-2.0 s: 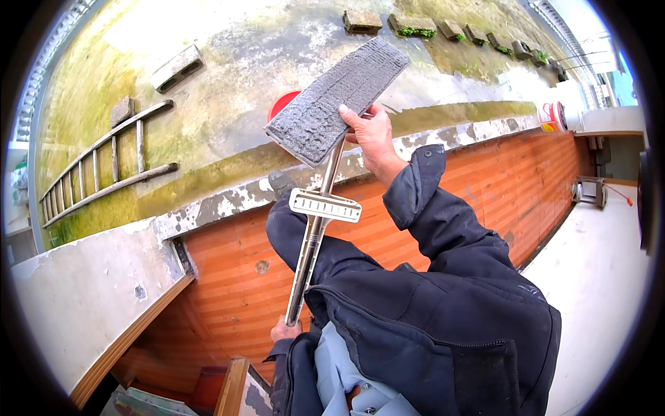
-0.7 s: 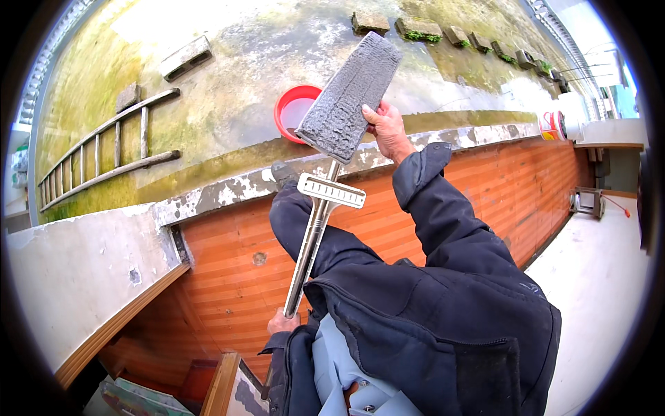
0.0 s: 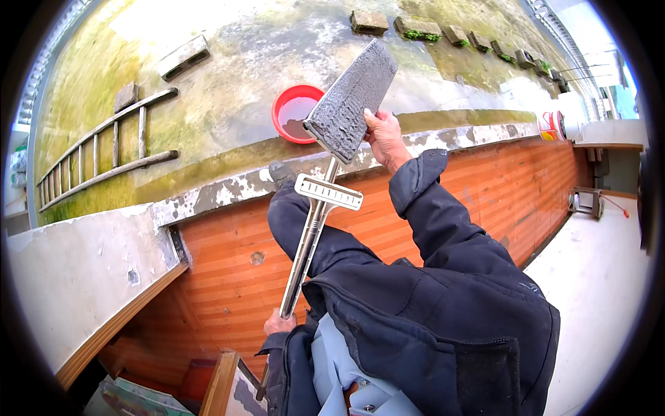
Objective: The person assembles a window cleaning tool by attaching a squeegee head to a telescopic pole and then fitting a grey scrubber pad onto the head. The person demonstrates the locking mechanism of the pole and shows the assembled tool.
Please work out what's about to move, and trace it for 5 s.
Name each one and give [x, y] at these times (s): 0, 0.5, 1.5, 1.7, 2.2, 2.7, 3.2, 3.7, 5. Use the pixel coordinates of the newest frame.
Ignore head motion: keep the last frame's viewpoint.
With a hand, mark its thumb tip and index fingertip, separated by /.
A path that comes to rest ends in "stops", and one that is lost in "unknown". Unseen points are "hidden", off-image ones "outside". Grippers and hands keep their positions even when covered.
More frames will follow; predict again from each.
flat mop with grey pad and white squeegee wringer: [327, 192] [325, 202] [327, 208] [326, 207] [327, 210] [326, 203] [326, 206] [328, 211] [318, 207]
right hand: [366, 111]/[360, 108] [375, 86]/[368, 100] [376, 86]/[376, 70] [388, 87]/[395, 76] [378, 87]/[381, 71] [314, 146]/[352, 90] [351, 95]/[390, 71] [439, 54]/[418, 61] [299, 172]/[307, 162]

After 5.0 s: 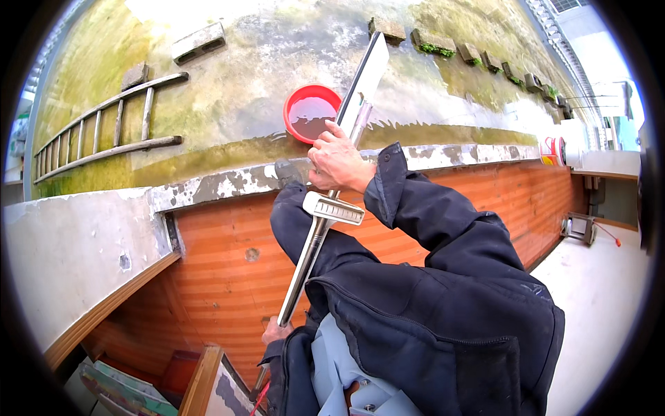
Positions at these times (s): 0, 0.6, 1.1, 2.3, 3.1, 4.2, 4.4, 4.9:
flat mop with grey pad and white squeegee wringer: [327, 208] [331, 212] [330, 214] [314, 214] [316, 227] [313, 260] [314, 259] [320, 259]
left hand: [285, 318]/[279, 324] [276, 317]/[271, 323] [278, 319]/[272, 322] [288, 326]/[284, 326] [300, 335]/[295, 336] [305, 330]/[302, 331] [306, 328]/[301, 329] [308, 321]/[303, 321]
right hand: [316, 171]/[324, 162] [344, 127]/[366, 128] [347, 130]/[349, 133] [360, 141]/[340, 130] [356, 146]/[333, 135] [366, 140]/[345, 114] [376, 138]/[355, 106] [397, 139]/[375, 97]

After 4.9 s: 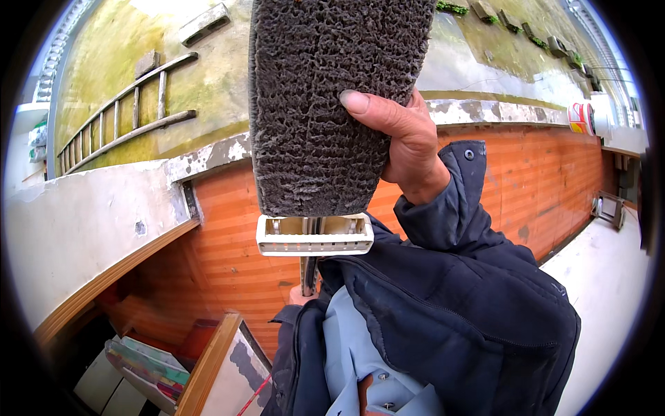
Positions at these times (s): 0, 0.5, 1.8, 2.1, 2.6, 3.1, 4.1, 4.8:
flat mop with grey pad and white squeegee wringer: [314, 234] [327, 175] [386, 70] [385, 71] [363, 111] [382, 157] [392, 160] [386, 154]
left hand: [316, 291]/[312, 291] [334, 290]/[326, 292] [303, 311]/[286, 313] [302, 307]/[288, 311] [301, 285]/[291, 290] [310, 256]/[306, 266] [302, 253]/[300, 265] [309, 250]/[304, 258]
right hand: [356, 103]/[333, 50] [351, 28]/[331, 27] outside outside outside outside outside outside

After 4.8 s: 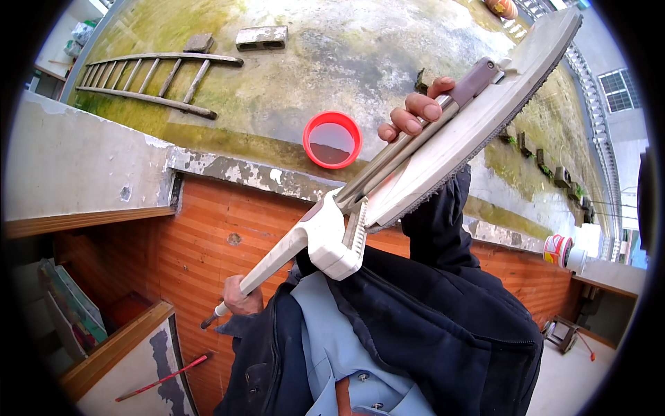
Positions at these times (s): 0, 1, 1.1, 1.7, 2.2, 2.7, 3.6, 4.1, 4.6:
flat mop with grey pad and white squeegee wringer: [332, 227] [325, 207] [326, 207] [325, 209] [325, 200] [318, 188] [321, 194] [327, 199] [326, 193]
left hand: [255, 276]/[248, 280] [275, 286]/[267, 283] [276, 287]/[267, 284] [284, 291]/[279, 290] [282, 285]/[272, 278] [272, 287]/[264, 276] [266, 294]/[275, 293] [270, 298]/[283, 297] [281, 295]/[288, 290]
right hand: [472, 128]/[444, 80] [429, 97]/[404, 76] [429, 98]/[405, 77] unknown

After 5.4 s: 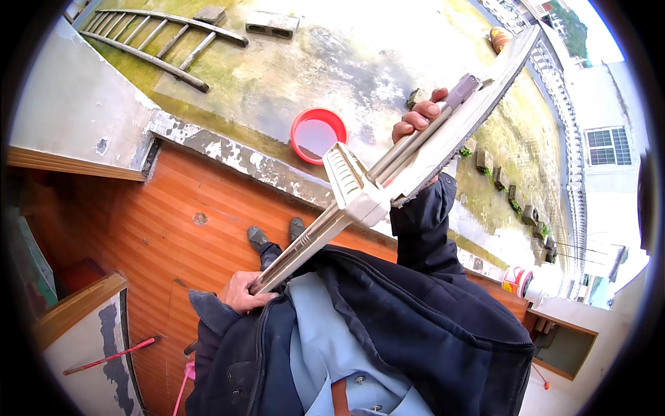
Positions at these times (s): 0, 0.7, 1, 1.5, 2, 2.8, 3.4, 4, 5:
flat mop with grey pad and white squeegee wringer: [355, 189] [374, 152] [368, 149] [372, 149] [361, 158] [361, 173] [332, 172] [335, 175] [381, 131]
left hand: [276, 297]/[268, 289] [249, 284]/[224, 281] [249, 289]/[225, 285] [246, 282]/[226, 277] [253, 274]/[237, 273] [276, 290]/[266, 288] [279, 277]/[271, 271] [280, 274]/[266, 267] [324, 256]/[312, 248]
right hand: [468, 136]/[443, 92] [442, 111]/[428, 86] [433, 110]/[421, 87] [438, 114]/[427, 94] [448, 130]/[420, 96] [443, 133]/[420, 108] [410, 114]/[384, 106] [418, 122]/[395, 116] [356, 207]/[314, 181]

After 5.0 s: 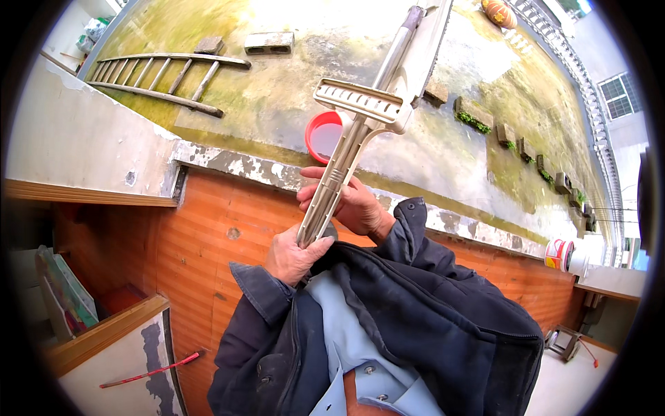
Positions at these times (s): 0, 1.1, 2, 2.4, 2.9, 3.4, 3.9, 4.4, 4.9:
flat mop with grey pad and white squeegee wringer: [361, 112] [394, 122] [415, 94] [410, 87] [403, 89] [401, 86] [392, 85] [351, 117] [334, 133]
left hand: [330, 240]/[322, 236] [258, 327]/[247, 337] [239, 303]/[236, 303] [235, 305]/[234, 305] [243, 305]/[240, 309] [250, 305]/[240, 302] [264, 303]/[257, 290] [310, 239]/[301, 235] [306, 252]/[298, 254]
right hand: [345, 184]/[310, 171] [393, 98]/[396, 106] [394, 101]/[395, 110] [391, 95]/[385, 102] [382, 96]/[378, 110] [370, 103]/[369, 115] [357, 114]/[357, 127] [313, 164]/[313, 175] [299, 188]/[303, 191]

